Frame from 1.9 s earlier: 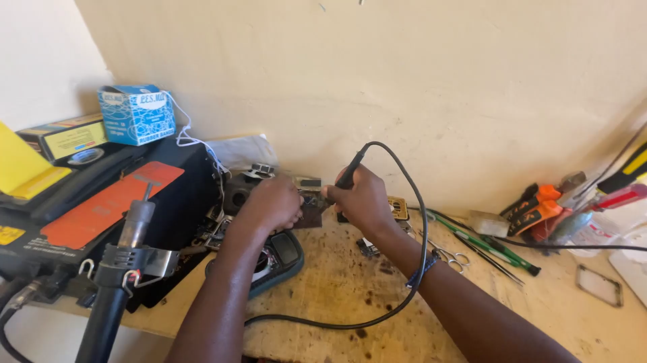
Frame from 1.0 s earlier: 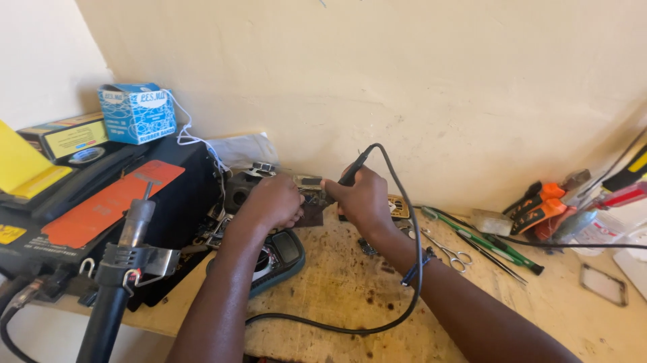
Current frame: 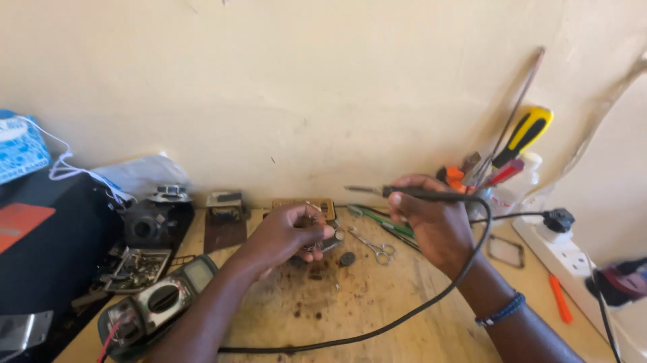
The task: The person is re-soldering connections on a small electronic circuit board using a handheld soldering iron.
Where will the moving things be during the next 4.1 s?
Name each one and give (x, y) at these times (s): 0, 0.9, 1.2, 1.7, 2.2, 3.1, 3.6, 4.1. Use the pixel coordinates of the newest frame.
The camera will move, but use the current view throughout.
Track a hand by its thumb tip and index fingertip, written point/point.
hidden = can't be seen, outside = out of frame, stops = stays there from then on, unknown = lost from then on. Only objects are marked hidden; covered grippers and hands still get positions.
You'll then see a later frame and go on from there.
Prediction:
black corded soldering iron: (409, 193) (400, 211) (394, 216) (379, 214) (384, 228) (379, 235) stops
small coil of solder wire: (315, 227) (324, 275) (304, 261) (295, 253) (305, 268) (308, 274) stops
left hand: (328, 233)/(324, 227) (346, 284)/(346, 279) (319, 265)/(320, 258) (306, 264)/(312, 254) (307, 271)/(311, 272) stops
right hand: (390, 197)/(395, 185) (385, 204)/(389, 210) (381, 206)/(382, 210) (365, 225)/(365, 210) (368, 225)/(366, 225) (365, 226)/(366, 230) (367, 230)/(367, 232) (368, 231)/(368, 233)

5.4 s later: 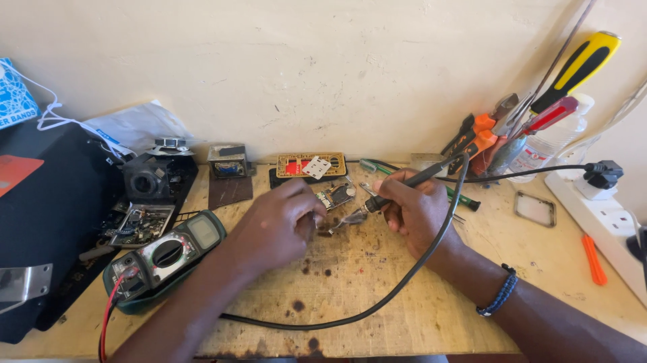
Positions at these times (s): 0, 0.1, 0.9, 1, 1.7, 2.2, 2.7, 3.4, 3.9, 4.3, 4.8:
small coil of solder wire: (313, 221) (320, 208) (300, 230) stops
left hand: (313, 215)/(319, 215) (317, 207)/(322, 211) (317, 228)/(318, 229) (317, 230)/(318, 229) (315, 230)/(315, 232) stops

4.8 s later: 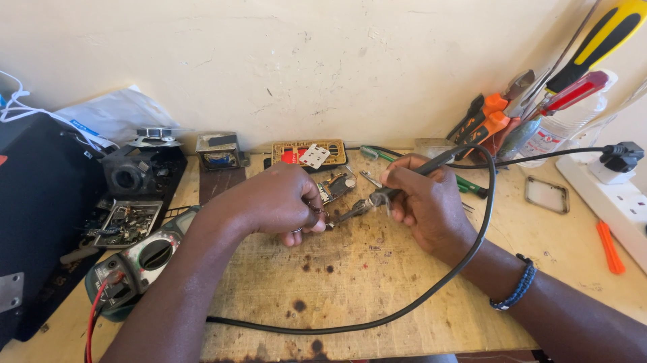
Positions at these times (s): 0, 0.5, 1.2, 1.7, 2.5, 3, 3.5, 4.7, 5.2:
black corded soldering iron: (390, 191) (390, 190) (371, 151) (260, 135) (406, 177) (396, 185) (392, 182) (283, 130) (405, 182)
small coil of solder wire: (299, 231) (299, 231) (224, 143) (252, 174) (299, 226) (295, 235) (297, 236) hidden (293, 229)
left hand: (315, 226)/(315, 231) (315, 227)/(316, 232) (229, 156)/(238, 162) (212, 164)/(214, 178) (316, 215)/(318, 221) (315, 228)/(314, 232) (320, 229)/(315, 234) (211, 154)/(219, 176) (315, 222)/(314, 229)
right hand: (384, 178)/(384, 180) (388, 179)/(385, 181) (361, 151)/(361, 144) (245, 148)/(246, 140) (399, 168)/(406, 165) (385, 183)/(396, 175) (379, 175)/(388, 175) (265, 149)/(273, 144) (391, 175)/(398, 175)

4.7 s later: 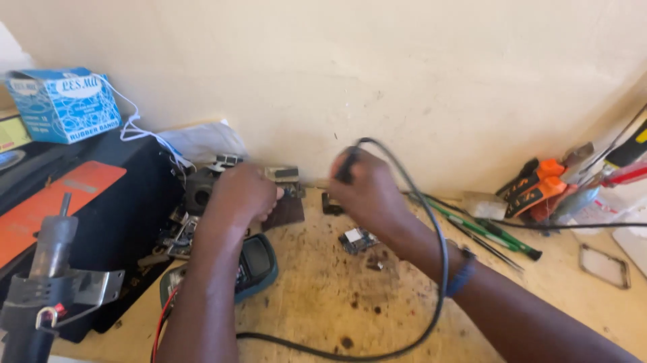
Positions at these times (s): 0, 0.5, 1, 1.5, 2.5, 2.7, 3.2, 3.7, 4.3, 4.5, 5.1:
black corded soldering iron: (344, 171) (453, 232) (443, 234) (438, 235) stops
left hand: (269, 183)/(273, 204) (367, 260)/(363, 266) (372, 268)/(368, 271) stops
right hand: (326, 187)/(332, 183) (440, 223)/(445, 224) (431, 226)/(436, 227) (427, 223)/(432, 227) stops

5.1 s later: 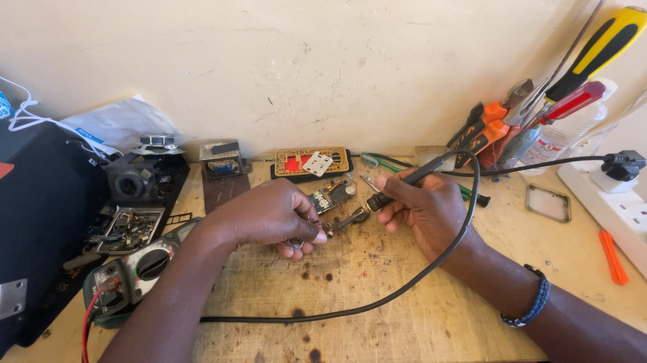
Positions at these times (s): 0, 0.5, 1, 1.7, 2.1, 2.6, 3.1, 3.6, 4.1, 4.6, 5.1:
small coil of solder wire: (293, 243) (293, 238) (286, 231) (297, 236) stops
left hand: (321, 238)/(320, 239) (322, 231)/(321, 231) (308, 227)/(314, 224) (319, 233)/(322, 221) stops

